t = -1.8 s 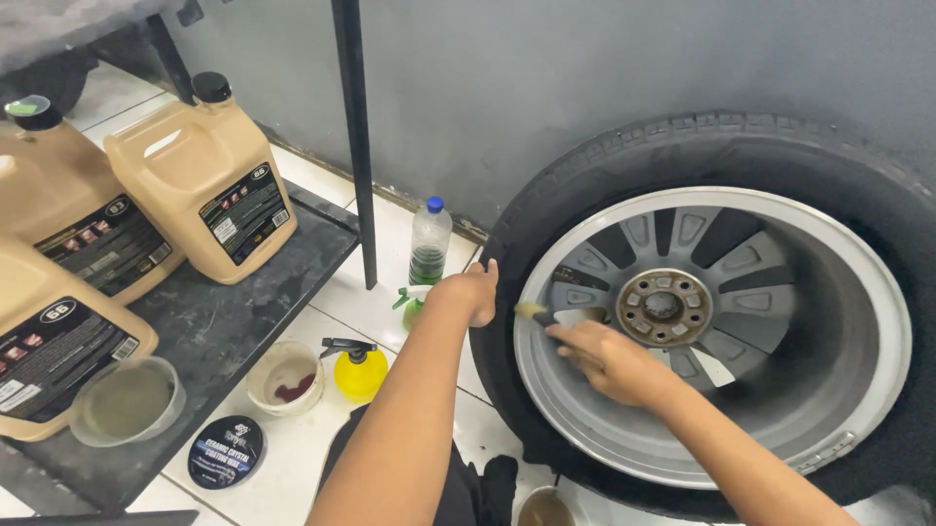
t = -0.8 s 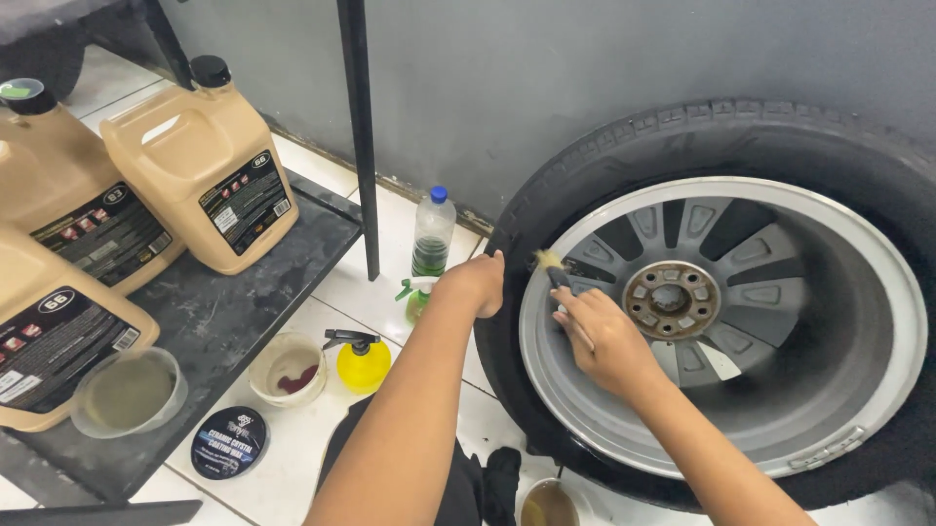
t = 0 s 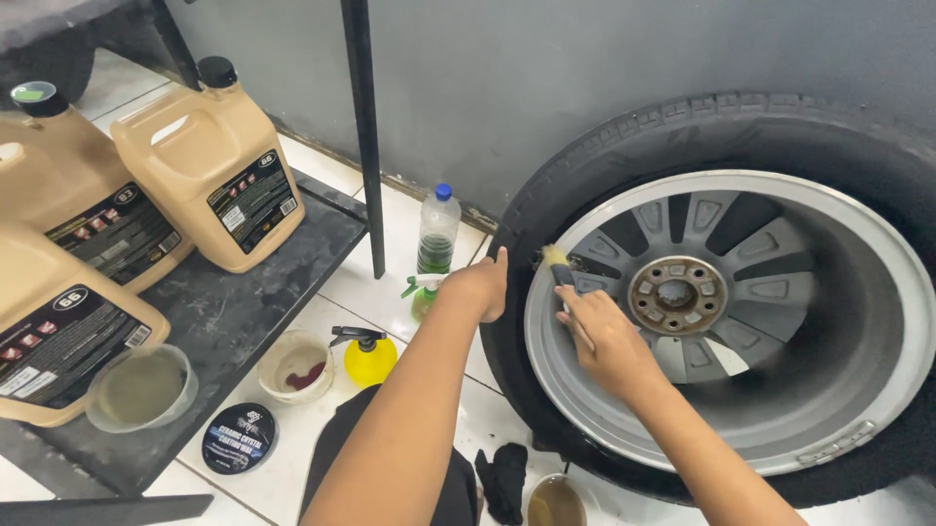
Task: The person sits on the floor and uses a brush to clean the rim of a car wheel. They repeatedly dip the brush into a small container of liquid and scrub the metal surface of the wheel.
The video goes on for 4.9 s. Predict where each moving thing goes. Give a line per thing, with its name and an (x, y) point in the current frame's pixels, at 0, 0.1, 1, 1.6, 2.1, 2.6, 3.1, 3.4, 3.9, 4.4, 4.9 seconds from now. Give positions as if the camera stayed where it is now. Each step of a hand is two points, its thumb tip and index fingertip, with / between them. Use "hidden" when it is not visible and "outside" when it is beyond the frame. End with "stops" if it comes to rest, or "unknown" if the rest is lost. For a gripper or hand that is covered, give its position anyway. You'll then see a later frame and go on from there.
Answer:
small detailing brush with pale bristles: (567, 292) (550, 331) (542, 382) (573, 427) (550, 383) (556, 399) (578, 439) (567, 425) (599, 425) (657, 473) (685, 476)
left hand: (474, 311)/(499, 255) (474, 316)/(498, 258) (506, 347)/(476, 305) (517, 420)/(489, 367) (518, 422)/(489, 367) (520, 422)/(489, 368) (520, 425)/(491, 368) (525, 422)/(492, 368) (534, 430)/(499, 375) (542, 437)/(504, 380) (555, 456)/(507, 391)
right hand: (559, 317)/(552, 295) (552, 356)/(542, 343) (543, 401)/(547, 401) (579, 440)/(580, 445) (556, 405)/(552, 398) (557, 417)/(549, 403) (582, 455)/(588, 462) (561, 441)/(560, 416) (606, 419)/(590, 417) (654, 462)/(643, 464) (685, 464)/(674, 465)

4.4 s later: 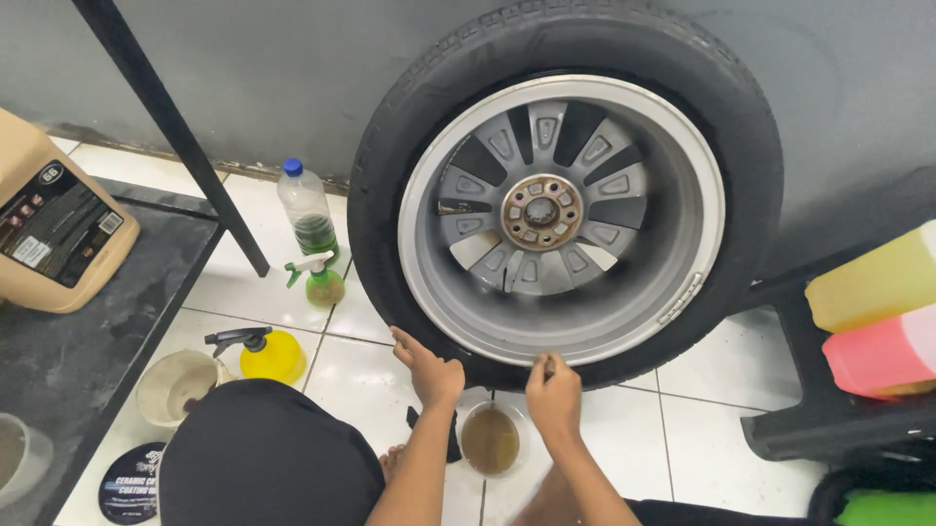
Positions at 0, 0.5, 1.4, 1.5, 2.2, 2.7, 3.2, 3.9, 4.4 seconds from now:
small detailing brush with pale bristles: (548, 368) (573, 362) (563, 367) (556, 371) (601, 356) (657, 348) (571, 373) (564, 363) (578, 355)
left hand: (443, 371)/(396, 331) (458, 383)/(402, 340) (520, 395)/(488, 383) (519, 392)/(489, 381) (518, 393)/(489, 383) (514, 387)/(496, 387) (513, 387)/(494, 386) (512, 385)/(492, 384) (508, 393)/(489, 383)
right hand: (543, 359)/(537, 365) (570, 353)/(564, 357) (552, 374)/(548, 374) (547, 375)/(542, 375) (585, 374)/(580, 376) (654, 346)/(647, 342) (562, 369)/(556, 371) (560, 376)/(554, 369) (570, 358)/(570, 356)

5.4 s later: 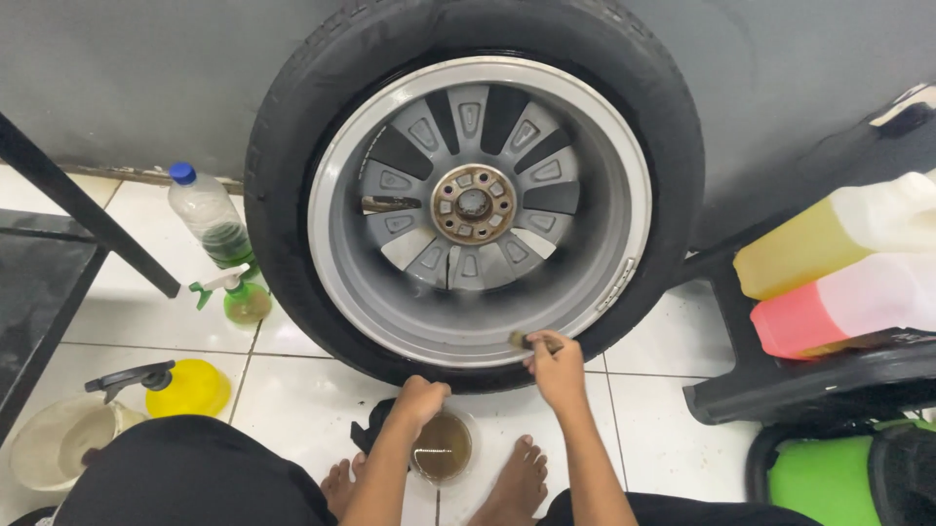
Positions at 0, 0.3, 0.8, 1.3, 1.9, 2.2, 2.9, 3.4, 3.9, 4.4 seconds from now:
small detailing brush with pale bristles: (538, 343) (537, 346) (594, 298) (616, 301) (631, 308) (639, 298) (624, 318) (661, 298) (611, 351) (653, 296)
left hand: (444, 396)/(440, 402) (446, 390)/(444, 398) (448, 387)/(450, 400) (450, 386)/(450, 395) (458, 383)/(450, 398) stops
right hand: (536, 341)/(526, 341) (531, 351)/(529, 345) (586, 309)/(589, 312) (609, 316)/(604, 304) (625, 325)/(616, 318) (643, 320)/(633, 319) (626, 346)/(616, 338) (657, 312)/(649, 309) (611, 365)/(609, 373) (651, 315)/(646, 320)

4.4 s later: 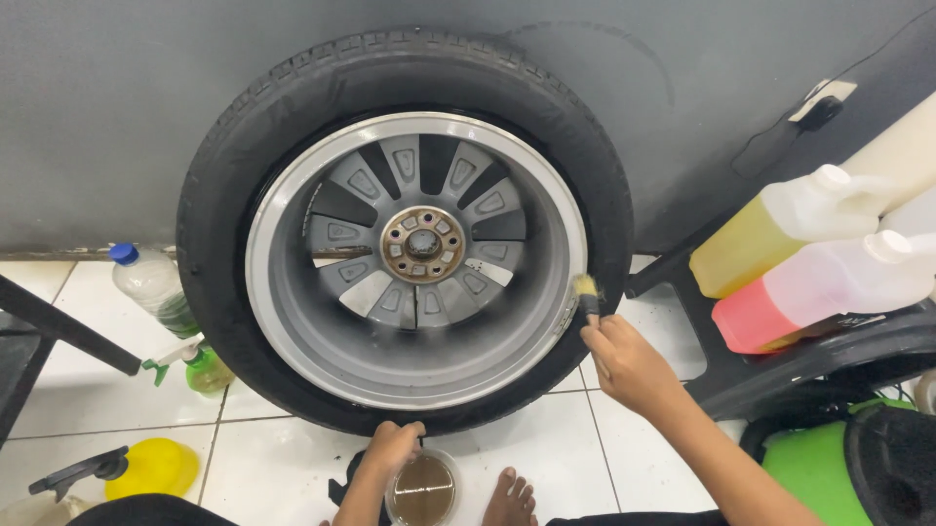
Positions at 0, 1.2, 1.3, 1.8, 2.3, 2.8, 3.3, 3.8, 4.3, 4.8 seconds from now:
small detailing brush with pale bristles: (592, 317) (570, 354) (566, 357) (478, 397) (426, 464) (448, 457) (431, 484) (426, 467) (421, 466) (442, 469)
left hand: (422, 430)/(423, 449) (418, 434)/(412, 449) (416, 439)/(406, 449) (407, 443)/(402, 450) (388, 467)/(380, 465) (386, 486)/(393, 469) (390, 483)/(394, 455) (399, 474)/(402, 448) (401, 476)/(403, 450) (393, 479)/(399, 459)
right hand: (593, 337)/(589, 342) (568, 379)/(564, 380) (562, 381)/(566, 391) (467, 397)/(471, 415) (418, 465)/(417, 475) (453, 451)/(452, 451) (431, 476)/(423, 480) (431, 480)/(426, 480) (427, 482)/(422, 486) (435, 461)/(476, 462)

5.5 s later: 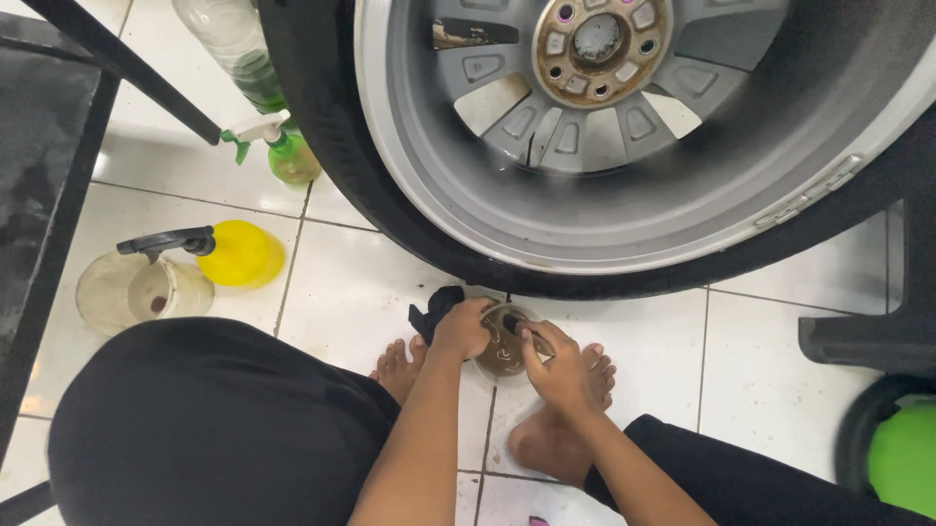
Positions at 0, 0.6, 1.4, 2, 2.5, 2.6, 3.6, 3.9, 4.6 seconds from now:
small detailing brush with pale bristles: (528, 333) (519, 332) (531, 330) (598, 250) (555, 215) (548, 197) (711, 135) hidden hidden
left hand: (484, 328)/(490, 300) (488, 328)/(493, 300) (489, 325)/(489, 302) (499, 327)/(486, 320) (494, 268)/(488, 266) (511, 282)/(506, 282) (554, 362)/(545, 336) (548, 342)/(539, 318) (518, 314)/(509, 298)
right hand: (522, 328)/(516, 331) (521, 352)/(513, 349) (527, 323)/(518, 326) (601, 244)/(588, 252) (549, 214)/(550, 209) (552, 189)/(541, 190) (707, 147)/(714, 153) (655, 197)/(669, 202) (692, 197)/(694, 207)

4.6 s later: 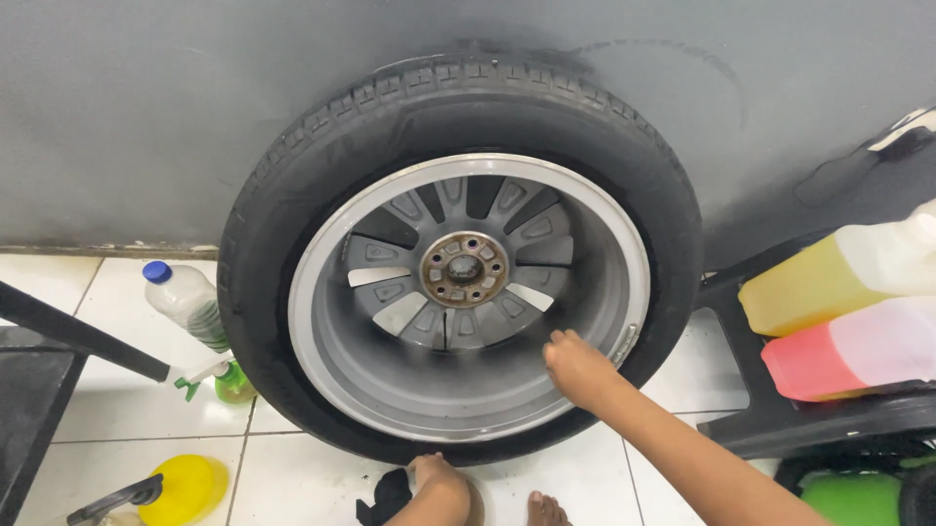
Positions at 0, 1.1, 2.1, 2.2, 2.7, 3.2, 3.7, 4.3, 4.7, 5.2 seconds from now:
small detailing brush with pale bristles: hidden (564, 237) (559, 229) (539, 238) (553, 223) (510, 226) (415, 248) (390, 267) (401, 261) (387, 291)
left hand: (458, 486)/(450, 469) (470, 499)/(451, 472) (465, 462)/(459, 462) (451, 425)/(446, 421) (244, 301)/(212, 268) (247, 303)/(211, 264) (241, 303)/(208, 263) (238, 303)/(207, 264) (233, 304)/(207, 265) (239, 310)/(208, 268)
right hand: (558, 363)/(561, 371) (574, 267)/(560, 284) (550, 250)/(550, 246) (530, 241)/(523, 231) (556, 219)/(537, 210) (513, 214)/(490, 212) (415, 246)/(395, 252) (383, 258)/(370, 267) (436, 256)/(421, 260) (396, 280)/(379, 284)

